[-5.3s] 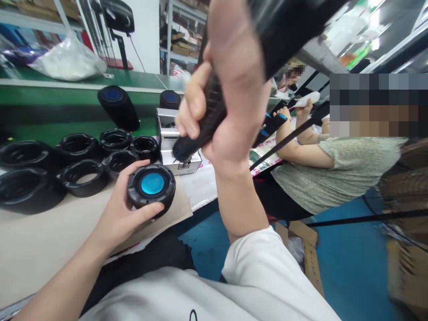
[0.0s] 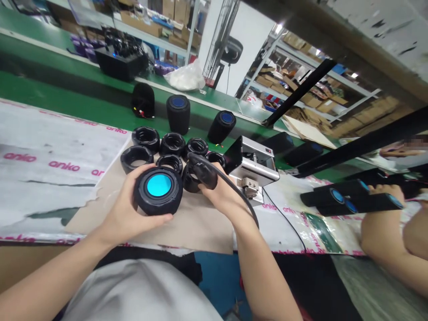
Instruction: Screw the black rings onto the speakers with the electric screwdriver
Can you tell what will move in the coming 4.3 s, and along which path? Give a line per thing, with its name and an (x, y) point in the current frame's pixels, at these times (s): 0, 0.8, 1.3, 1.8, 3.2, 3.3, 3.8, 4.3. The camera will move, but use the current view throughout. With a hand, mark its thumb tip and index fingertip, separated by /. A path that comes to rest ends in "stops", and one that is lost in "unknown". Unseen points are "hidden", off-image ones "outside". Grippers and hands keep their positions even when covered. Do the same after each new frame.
black electric screwdriver: (203, 172) (249, 219) (259, 250) (269, 229) (240, 217) (238, 216) (241, 211) outside
black speaker with blue end: (158, 190) (171, 208) (200, 211) (205, 209) (205, 207) (205, 208) (205, 207) (201, 207)
black plastic ring: (191, 182) (214, 197) (216, 209) (210, 209) (206, 206) (206, 206) (208, 205) (201, 206)
left hand: (172, 209)/(155, 165) (178, 233)/(159, 173) (215, 234)/(196, 177) (208, 225)/(207, 186) (216, 233)/(202, 183) (215, 233)/(202, 183) (216, 261)/(209, 178) (213, 221)/(208, 182)
right hand: (203, 184)/(202, 171) (215, 216)/(235, 205) (217, 242)/(231, 224) (217, 238)/(233, 204) (201, 231)/(220, 190) (200, 232)/(219, 190) (201, 232)/(218, 190) outside/(390, 201)

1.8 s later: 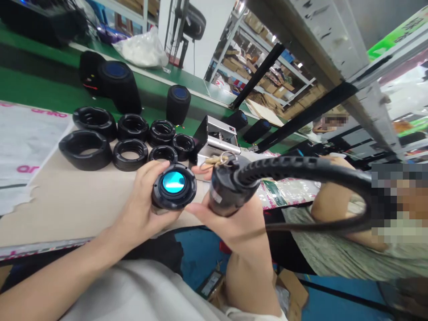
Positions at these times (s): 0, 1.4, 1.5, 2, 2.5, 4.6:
black electric screwdriver: (226, 190) (203, 187) (201, 185) (205, 182) (327, 165) (287, 128)
black speaker with blue end: (173, 187) (171, 185) (171, 186) (171, 184) (168, 186) (185, 181)
black plastic ring: (175, 185) (173, 183) (172, 184) (173, 182) (168, 185) (185, 180)
left hand: (178, 202)/(170, 164) (186, 207)/(168, 163) (185, 208)/(168, 163) (184, 228)/(173, 156) (181, 196)/(173, 161) (193, 192)/(188, 160)
right hand: (182, 208)/(195, 175) (167, 205)/(184, 165) (165, 207)/(183, 165) (169, 208)/(184, 167) (355, 151)/(306, 153) (291, 106)/(261, 113)

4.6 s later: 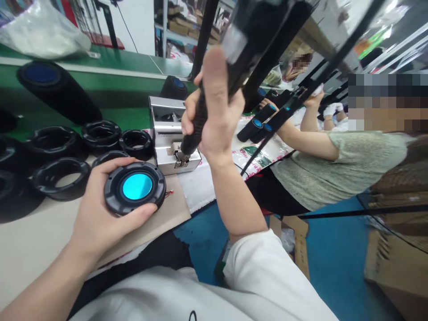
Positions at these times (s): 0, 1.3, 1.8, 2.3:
black speaker with blue end: (136, 188) (150, 175) (149, 183) (146, 175)
left hand: (152, 196)/(132, 161) (152, 202)/(131, 159) (147, 202)/(131, 187) (155, 203)/(132, 158)

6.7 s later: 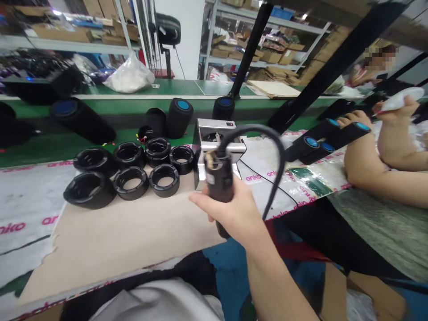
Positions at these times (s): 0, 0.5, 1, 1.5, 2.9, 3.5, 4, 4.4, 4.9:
black electric screwdriver: (220, 183) (163, 172) (185, 193) (202, 211) (194, 218) (214, 212) (141, 209) (154, 201) (165, 200)
black speaker with blue end: hidden (66, 237) (123, 226) (124, 240) (132, 220) (134, 223) (131, 222) (128, 222) (134, 221)
black plastic ring: (165, 179) (162, 184) (153, 196) (170, 199) (188, 220) (198, 216) (117, 230) (128, 222) (134, 221)
right hand: (186, 194)/(203, 188) (162, 193)/(160, 167) (142, 223)/(163, 178) (164, 225)/(187, 188) (189, 235)/(196, 209) (193, 231)/(205, 202) (134, 255)/(111, 197) (130, 254)/(133, 192) (136, 253)/(148, 189)

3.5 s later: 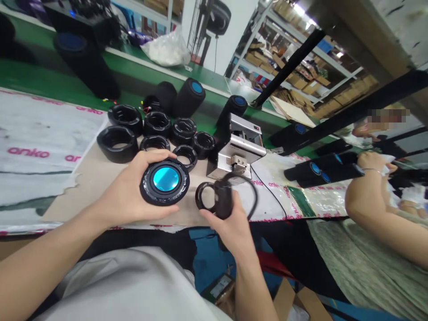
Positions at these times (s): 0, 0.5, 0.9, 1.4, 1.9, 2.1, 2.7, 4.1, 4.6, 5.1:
black electric screwdriver: (223, 198) (182, 170) (195, 167) (200, 170) (224, 169) (345, 174) (328, 126) hidden hidden (358, 123)
black speaker with blue end: (165, 182) (161, 181) (163, 179) (165, 180) (163, 181) (162, 181) (208, 187) stops
black plastic ring: (207, 197) (155, 181) (159, 178) (162, 179) (161, 179) (163, 180) (214, 186) stops
left hand: (176, 201)/(169, 156) (179, 204)/(167, 157) (180, 206)/(166, 155) (181, 205)/(166, 156) (181, 202)/(169, 155) (174, 198)/(163, 155) (217, 205)/(212, 165) (221, 202)/(215, 163) (223, 202)/(216, 165) (220, 203)/(215, 162)
right hand: (202, 208)/(215, 188) (168, 206)/(160, 152) (166, 204)/(176, 154) (167, 205)/(183, 157) (189, 189)/(200, 152) (371, 140)/(350, 150) (326, 116)/(287, 128) unknown

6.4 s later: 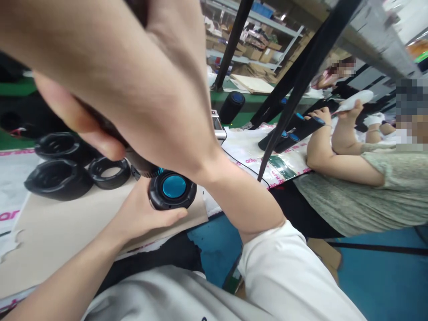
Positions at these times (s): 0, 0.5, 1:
left hand: (188, 203)/(167, 176) (188, 206)/(162, 160) (188, 206)/(172, 163)

